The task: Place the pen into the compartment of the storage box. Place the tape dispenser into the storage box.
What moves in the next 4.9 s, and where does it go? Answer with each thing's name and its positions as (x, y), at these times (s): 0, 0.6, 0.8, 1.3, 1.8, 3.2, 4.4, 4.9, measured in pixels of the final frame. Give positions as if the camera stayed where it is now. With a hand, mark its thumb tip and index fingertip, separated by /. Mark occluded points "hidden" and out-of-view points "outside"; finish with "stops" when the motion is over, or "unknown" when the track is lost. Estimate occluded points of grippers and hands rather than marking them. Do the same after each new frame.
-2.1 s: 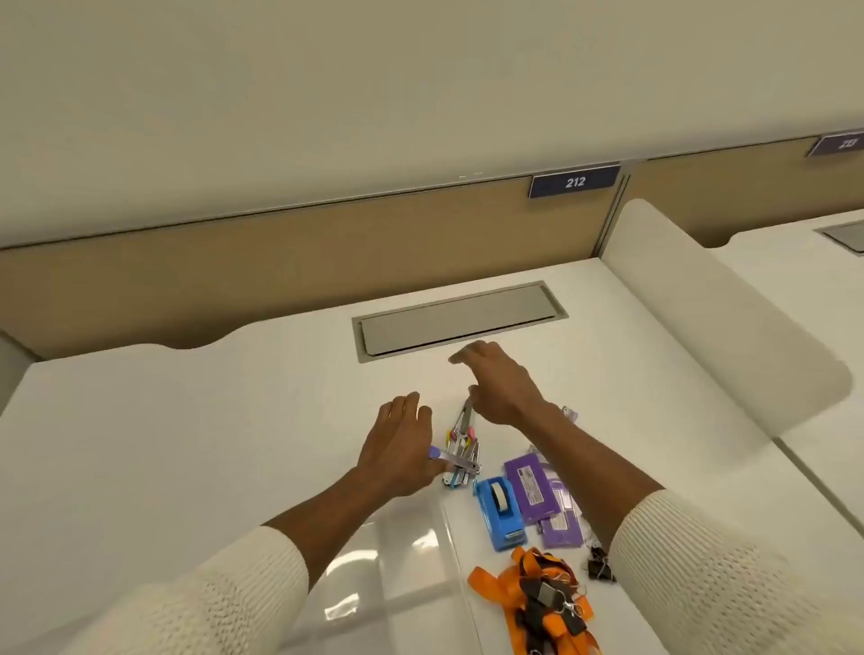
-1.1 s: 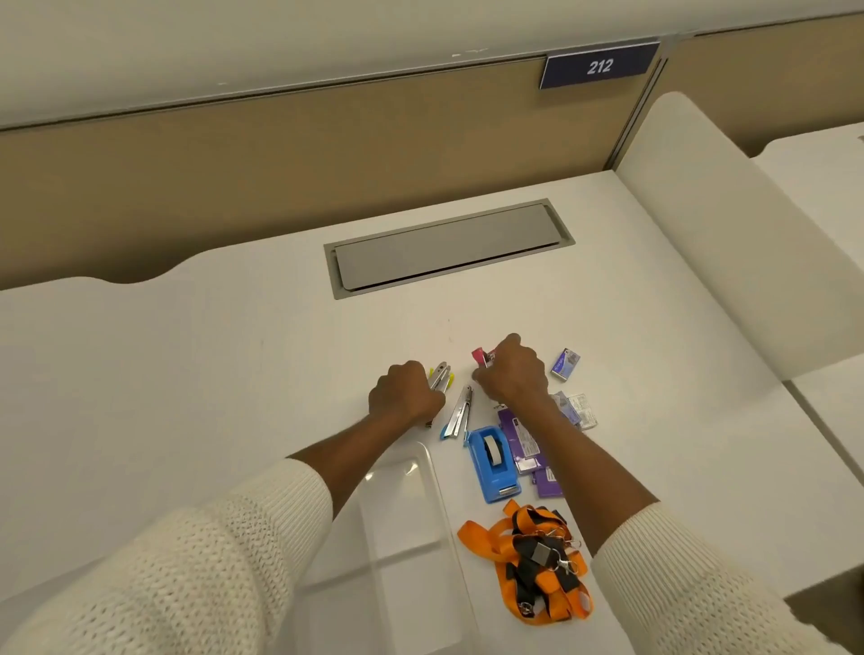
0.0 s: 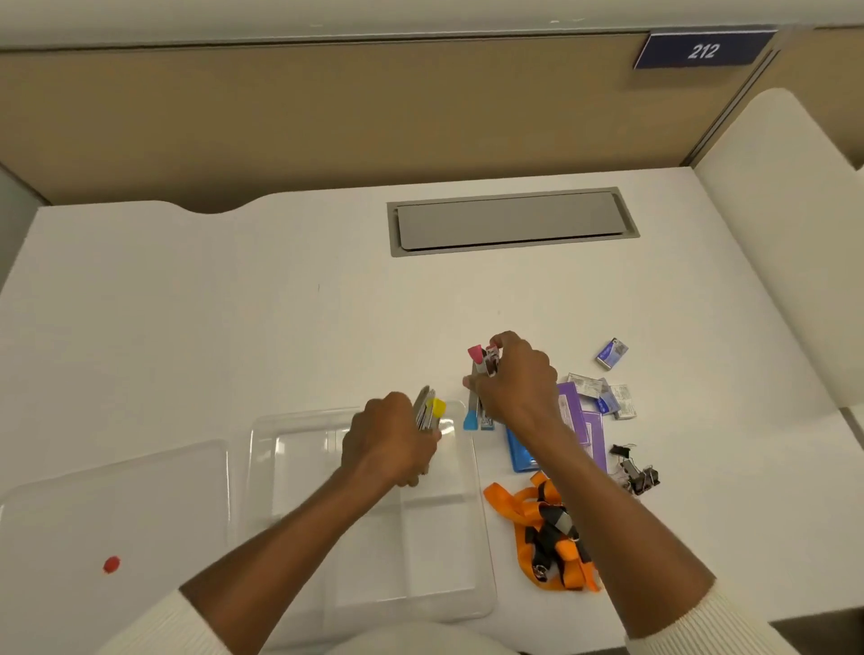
yellow and purple metal staplers: (428, 409) (433, 437) (417, 461) stops
pink and blue metal staplers: (479, 384) (457, 433) (440, 437) (432, 429) (444, 445) stops
blue tape dispenser: (520, 452) (520, 452) (520, 452) (520, 452) (520, 452) (543, 440) (375, 471) (375, 468)
orange and black lanyards: (547, 537) (547, 537) (547, 537) (547, 537) (547, 537) (563, 552) (428, 533) (440, 533)
left hand: (437, 430)/(414, 440) (437, 448)/(409, 455) (387, 436)/(360, 442) (357, 470)/(344, 480) (391, 510)/(365, 520) (552, 469)/(545, 400) (394, 518)/(385, 441) (374, 515)/(370, 452)
right hand: (465, 378)/(492, 350) (449, 431)/(469, 404) (434, 433)/(451, 407) (426, 460)/(445, 430) (471, 447)/(473, 448) (556, 550)/(586, 517) (424, 585)/(437, 547) (431, 593)/(433, 557)

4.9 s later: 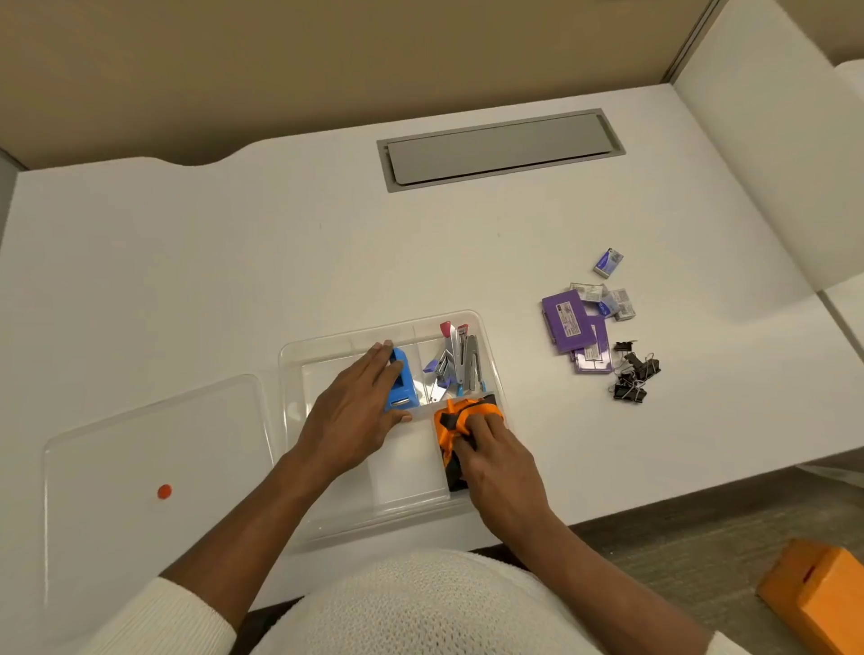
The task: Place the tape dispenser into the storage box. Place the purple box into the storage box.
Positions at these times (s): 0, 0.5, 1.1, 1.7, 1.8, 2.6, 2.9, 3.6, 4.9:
orange and black lanyards: (466, 432) (465, 438) (458, 434) (467, 427) (467, 428) (478, 453) stops
purple flat box: (568, 320) (568, 320) (568, 320) (568, 320) (568, 320) (568, 320) (571, 321) (561, 325) (452, 402)
purple flat box: (591, 348) (591, 348) (591, 348) (591, 348) (591, 348) (591, 348) (592, 332) (574, 366) (416, 462)
left hand: (405, 419)/(394, 365) (406, 412)/(393, 359) (404, 415)/(392, 363) (405, 415)/(390, 361) (405, 414)/(392, 361) (533, 363)/(514, 332) (574, 366)/(562, 296) (571, 360)/(552, 299) (421, 458)/(393, 419)
right hand: (464, 479)/(463, 448) (474, 472)/(467, 437) (440, 455)/(443, 407) (420, 495)/(443, 422) (425, 504)/(446, 431) (577, 371)/(594, 349) (578, 339)/(612, 324) (559, 332)/(576, 329) (440, 381)/(460, 355)

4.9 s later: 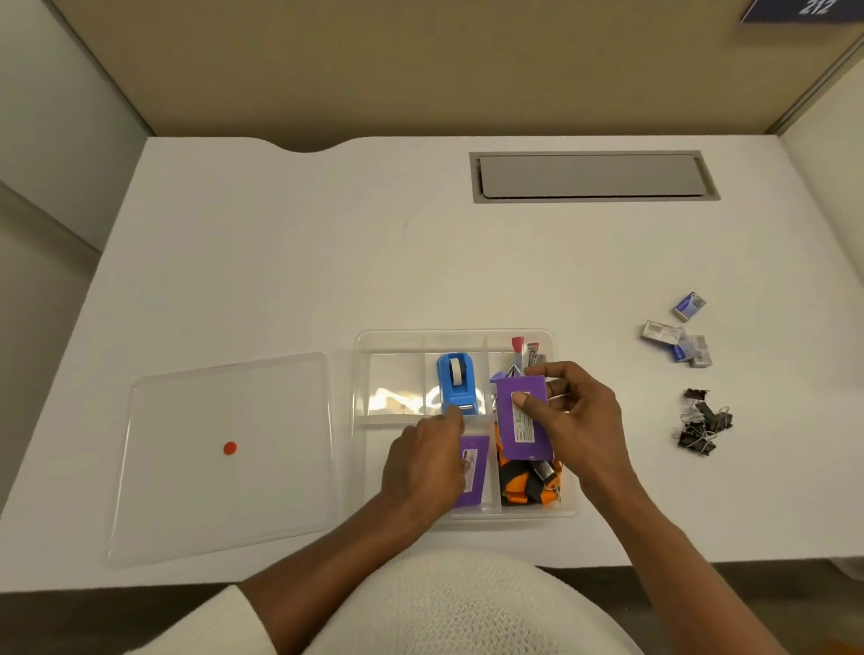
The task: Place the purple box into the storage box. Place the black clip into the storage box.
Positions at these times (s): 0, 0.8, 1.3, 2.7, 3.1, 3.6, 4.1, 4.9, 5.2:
purple flat box: (524, 417) (496, 449) (459, 467) (462, 477) stops
purple flat box: (471, 470) (458, 464) (445, 469) hidden hidden hidden hidden hidden hidden
black binder clips: (702, 423) (702, 423) (702, 423) (702, 423) (702, 423) (703, 433) (695, 430) (581, 379) (439, 371)
left hand: (481, 466)/(458, 423) (460, 440)/(442, 427) (400, 433)/(399, 420) (548, 410)/(539, 394) (668, 422)/(692, 391) (702, 429)/(722, 409) (700, 421)/(702, 414) (563, 380)/(562, 364) (417, 378)/(411, 365)
right hand: (519, 394)/(537, 373) (487, 433)/(506, 411) (458, 497)/(453, 430) (638, 431)/(663, 407) (687, 450)/(759, 406) (705, 441)/(737, 429) (700, 439)/(729, 429) (601, 397)/(611, 369) (454, 387)/(457, 360)

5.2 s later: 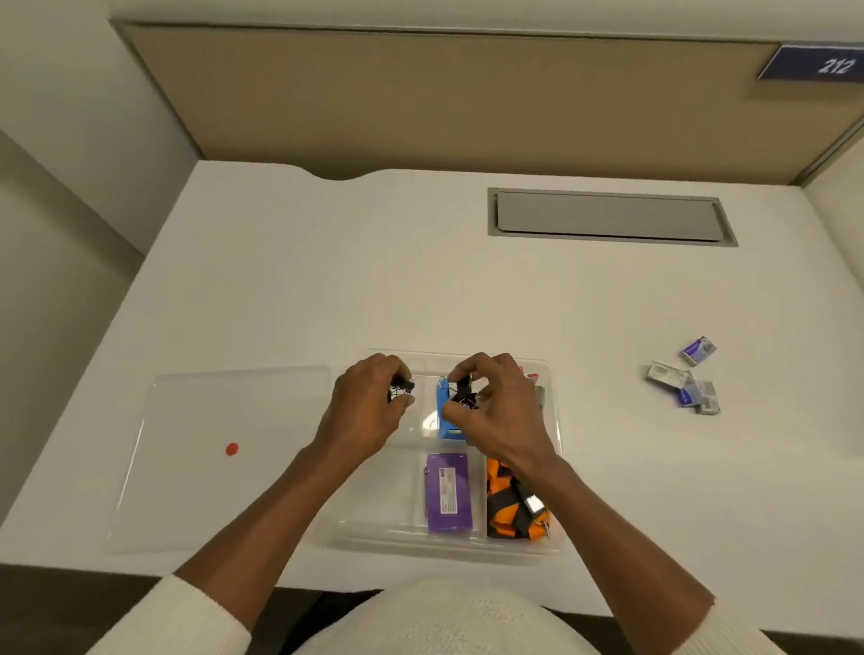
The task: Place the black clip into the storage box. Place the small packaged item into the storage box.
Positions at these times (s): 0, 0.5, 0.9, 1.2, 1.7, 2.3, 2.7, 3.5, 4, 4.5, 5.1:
black binder clips: (433, 392) (392, 395) (382, 408) (384, 407) (392, 393) stops
small blue and white staple box: (698, 351) (698, 351) (698, 351) (698, 351) (698, 351) (698, 351) (698, 351) (718, 350) (684, 342) (471, 384) (414, 439)
bunch of small staple boxes: (687, 389) (687, 389) (687, 389) (687, 389) (687, 389) (687, 389) (693, 394) (698, 414) (688, 423) (592, 396) (403, 441)
left hand: (411, 397)/(407, 383) (381, 411)/(381, 375) (359, 406)/(349, 385) (354, 409)/(345, 389) (391, 392)/(371, 379) (605, 384)/(585, 368) (668, 388)/(679, 356) (720, 352)/(705, 342) (680, 354)/(665, 343) (482, 399)/(462, 385) (373, 486)/(363, 453)
right hand: (443, 408)/(449, 382) (376, 408)/(391, 379) (385, 406)/(388, 382) (392, 420)/(388, 407) (418, 405)/(424, 390) (667, 414)/(687, 405) (680, 404)/(723, 385) (705, 429)/(723, 414) (687, 428)/(696, 415) (589, 399)/(595, 383) (410, 450)/(414, 436)

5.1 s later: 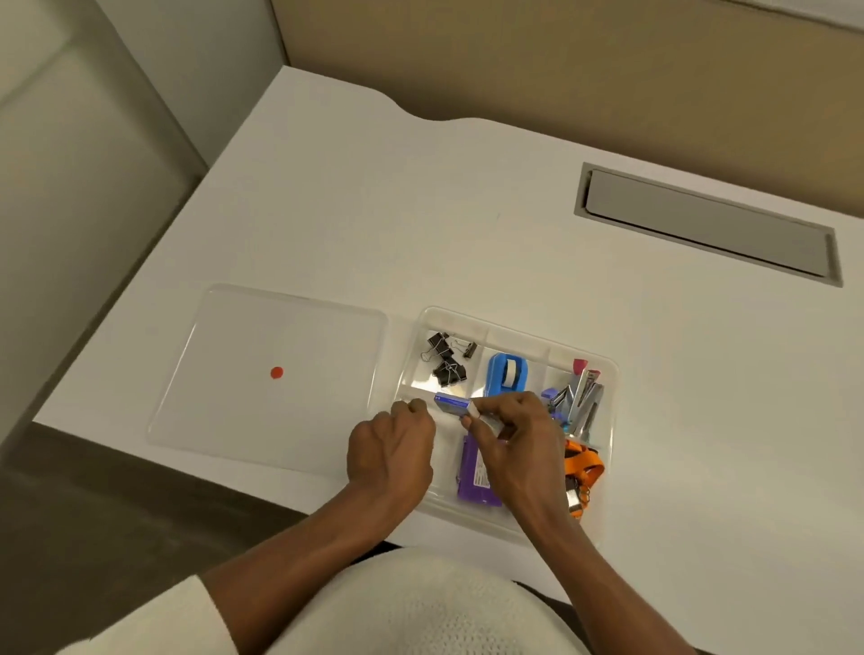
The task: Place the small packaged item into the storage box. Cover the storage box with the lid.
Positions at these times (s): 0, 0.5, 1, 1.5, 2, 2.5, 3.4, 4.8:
small blue and white staple box: (472, 402) (405, 433) stops
bunch of small staple boxes: (459, 406) (440, 422) (421, 450) (407, 452) (409, 444) (415, 448) (408, 439) (432, 456)
clear lid with red dot: (277, 371) (277, 371) (277, 371) (277, 371) (277, 371) (277, 371) (277, 371) (262, 333)
left hand: (416, 442)/(412, 408) (403, 439)/(380, 427) (387, 426)/(372, 434) (386, 424)/(372, 433) (385, 427)/(371, 435) (382, 427)/(372, 436) (388, 426)/(364, 437) (213, 303)/(158, 307)
right hand: (466, 417)/(472, 404) (450, 422)/(447, 404) (437, 422)/(432, 410) (420, 458)/(402, 431) (413, 462)/(409, 437) (425, 466)/(418, 451) (422, 460)/(410, 433) (273, 345)/(320, 297)

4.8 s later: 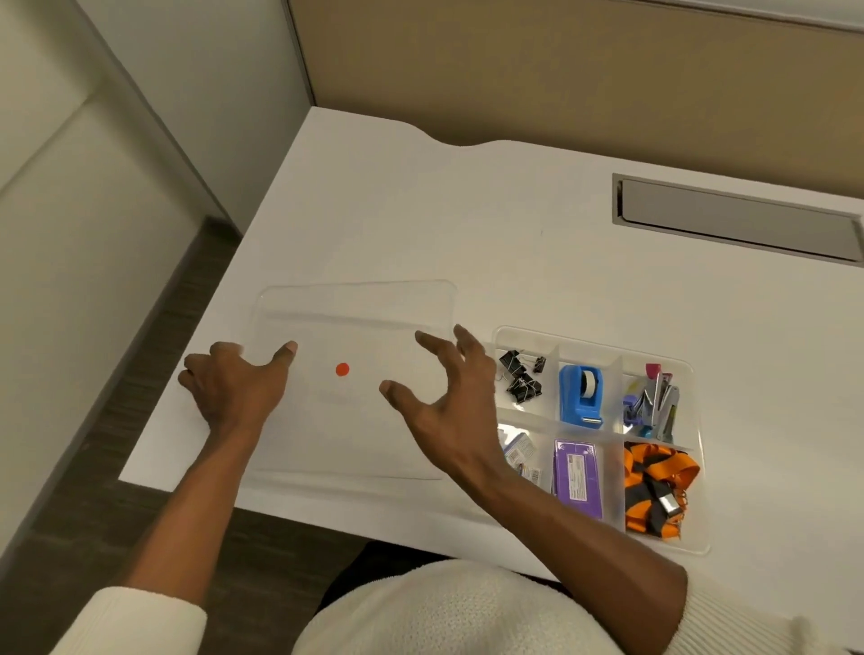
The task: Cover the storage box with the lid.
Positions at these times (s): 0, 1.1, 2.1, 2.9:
clear lid with red dot: (343, 369) (601, 425) stops
left hand: (297, 344)/(239, 353) (538, 414)/(486, 386) (556, 432)/(486, 377) (583, 429)/(524, 347)
right hand: (387, 381)/(422, 329) (647, 447)/(678, 413) (636, 450)/(669, 409) (641, 436)/(683, 383)

